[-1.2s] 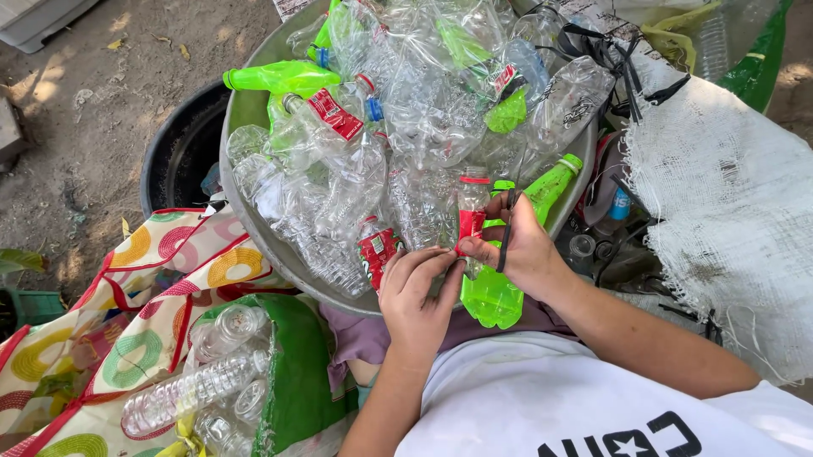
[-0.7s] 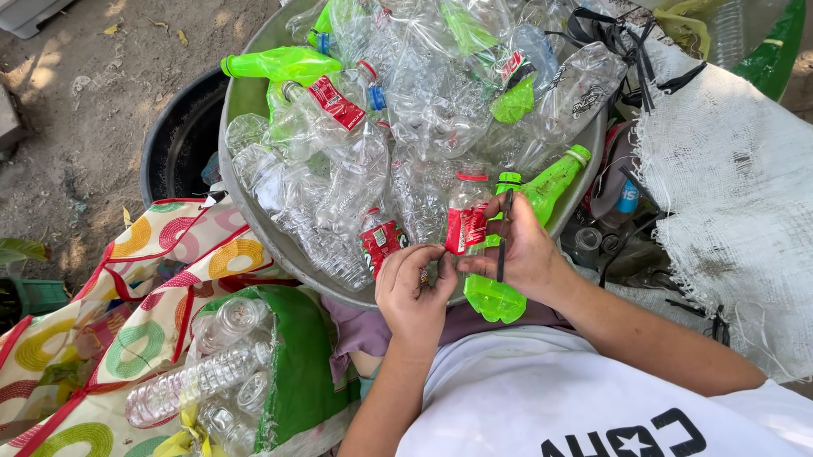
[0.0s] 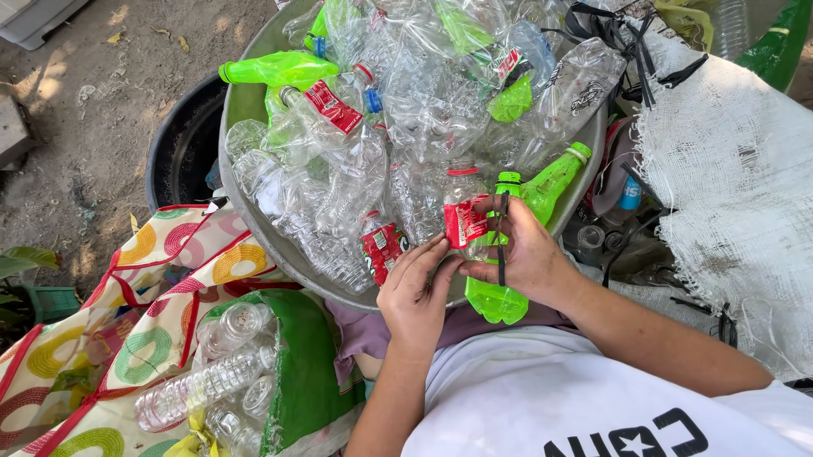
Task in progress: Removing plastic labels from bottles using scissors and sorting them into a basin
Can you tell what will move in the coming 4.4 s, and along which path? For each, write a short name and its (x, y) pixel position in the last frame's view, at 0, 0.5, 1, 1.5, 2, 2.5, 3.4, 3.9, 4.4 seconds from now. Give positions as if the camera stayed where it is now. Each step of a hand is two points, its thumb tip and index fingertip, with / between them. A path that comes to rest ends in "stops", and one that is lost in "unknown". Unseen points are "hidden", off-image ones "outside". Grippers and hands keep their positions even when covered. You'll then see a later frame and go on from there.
small clear bottle with red label and red neck ring: (466, 220) (464, 222) (468, 221) (467, 222) (459, 226) (451, 234) (460, 210) (457, 200) (461, 197)
black-handled metal scissors: (500, 241) (496, 245) (498, 244) (490, 246) (481, 252) (486, 257) (499, 236) (498, 226) (520, 240)
left hand: (459, 255)/(447, 244) (449, 252)/(443, 251) (458, 254)/(445, 243) (449, 248)/(444, 245) (443, 255)/(441, 255) (437, 259)/(433, 260) (471, 238)/(466, 225) (468, 218)/(470, 204) (468, 202)/(465, 216)
right hand: (462, 272)/(478, 208) (464, 269)/(480, 213) (468, 267)/(485, 213) (460, 265)/(481, 212) (462, 275)/(472, 218) (468, 278)/(470, 224) (475, 271)/(460, 202) (474, 241)/(468, 192) (469, 237)/(477, 214)

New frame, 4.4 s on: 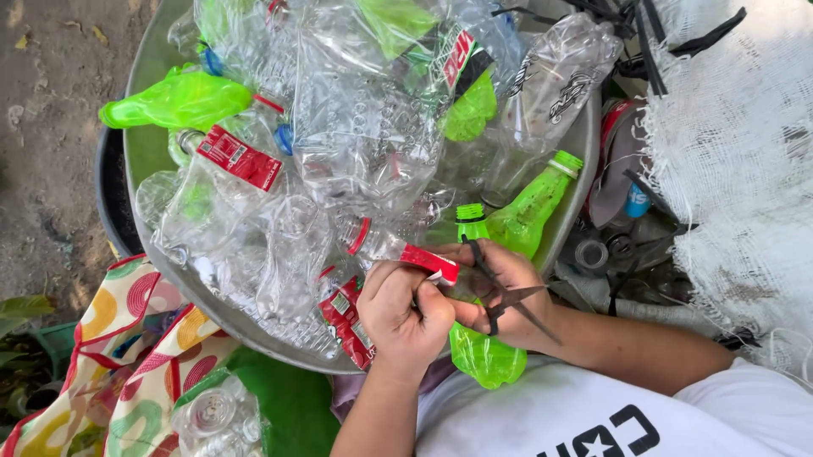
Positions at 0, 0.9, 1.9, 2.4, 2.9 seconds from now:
small clear bottle with red label and red neck ring: (426, 261) (409, 241) (402, 239) (411, 247) (406, 238)
black-handled metal scissors: (506, 298) (495, 268) (504, 285) (516, 277) (507, 264)
left hand: (432, 279)/(432, 296) (423, 265)/(415, 262) (390, 275)/(381, 265) (389, 290)/(377, 279) (393, 282)/(381, 271)
right hand: (443, 308)/(451, 266) (440, 308)/(443, 253) (433, 298)/(438, 248) (447, 300)/(457, 245) (440, 286)/(445, 242)

